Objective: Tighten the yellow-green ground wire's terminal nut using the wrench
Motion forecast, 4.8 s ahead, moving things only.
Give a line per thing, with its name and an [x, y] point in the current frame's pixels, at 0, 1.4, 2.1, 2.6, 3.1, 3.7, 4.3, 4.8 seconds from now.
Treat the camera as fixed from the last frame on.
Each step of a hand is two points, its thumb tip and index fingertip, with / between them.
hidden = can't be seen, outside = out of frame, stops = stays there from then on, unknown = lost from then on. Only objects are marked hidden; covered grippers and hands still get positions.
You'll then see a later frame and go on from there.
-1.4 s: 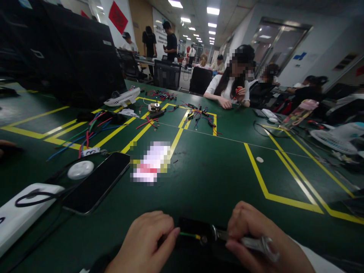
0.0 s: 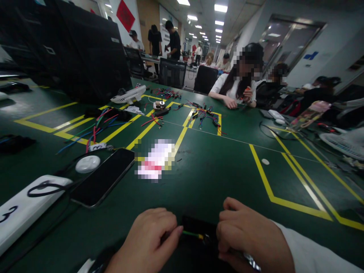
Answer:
silver open-end wrench: [234, 253] [234, 253] [235, 253] [234, 254] [232, 257] [234, 254] [243, 247] [231, 255]
right hand: [226, 253]/[224, 255] [225, 249]/[227, 257] [227, 252]/[226, 255] [225, 252]/[231, 260] [223, 253]/[225, 261] [224, 249]/[224, 255] [235, 252]/[231, 251] [221, 252]/[221, 254]

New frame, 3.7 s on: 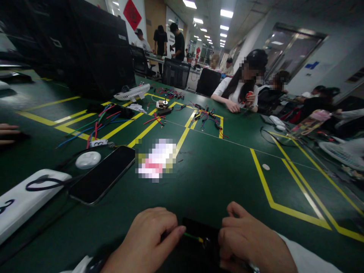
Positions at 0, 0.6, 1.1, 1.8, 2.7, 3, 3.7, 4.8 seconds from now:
silver open-end wrench: [236, 260] [245, 253] [232, 261] [237, 265] [238, 259] [238, 260] [255, 242] [237, 253]
right hand: [225, 254]/[226, 260] [237, 258]/[233, 257] [221, 257]/[222, 259] [226, 263]/[223, 264] [233, 261]/[230, 260] [233, 262]/[230, 267] [239, 247]/[242, 248] [229, 260]/[228, 260]

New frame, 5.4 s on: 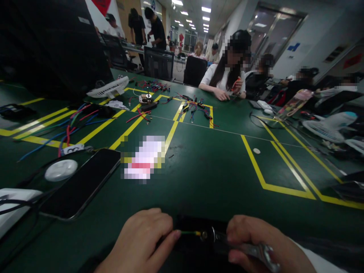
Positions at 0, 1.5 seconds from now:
silver open-end wrench: [241, 247] [231, 254]
right hand: [230, 248]/[232, 249] [226, 255]/[224, 255]

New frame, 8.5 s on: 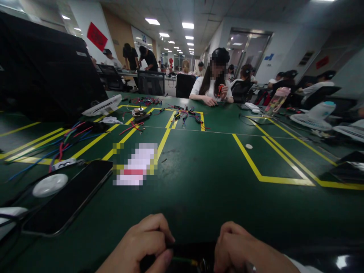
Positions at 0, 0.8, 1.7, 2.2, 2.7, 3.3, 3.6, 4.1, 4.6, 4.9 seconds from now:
silver open-end wrench: [238, 268] outside outside outside outside outside outside outside outside outside
black plate with yellow-green ground wire: [195, 259] outside outside outside stops
left hand: [166, 247]/[163, 268] outside outside outside outside outside outside outside outside outside

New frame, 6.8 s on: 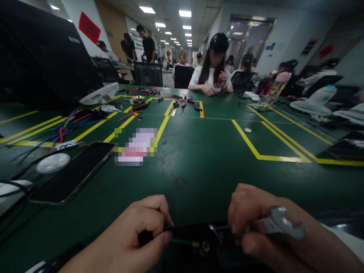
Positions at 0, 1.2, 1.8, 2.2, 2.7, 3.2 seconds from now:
silver open-end wrench: [250, 229] [251, 233] [245, 243] [241, 250] [252, 261] [243, 262]
right hand: [237, 230]/[240, 238] [233, 236]/[235, 242] outside [226, 263]/outside outside [219, 270]/outside

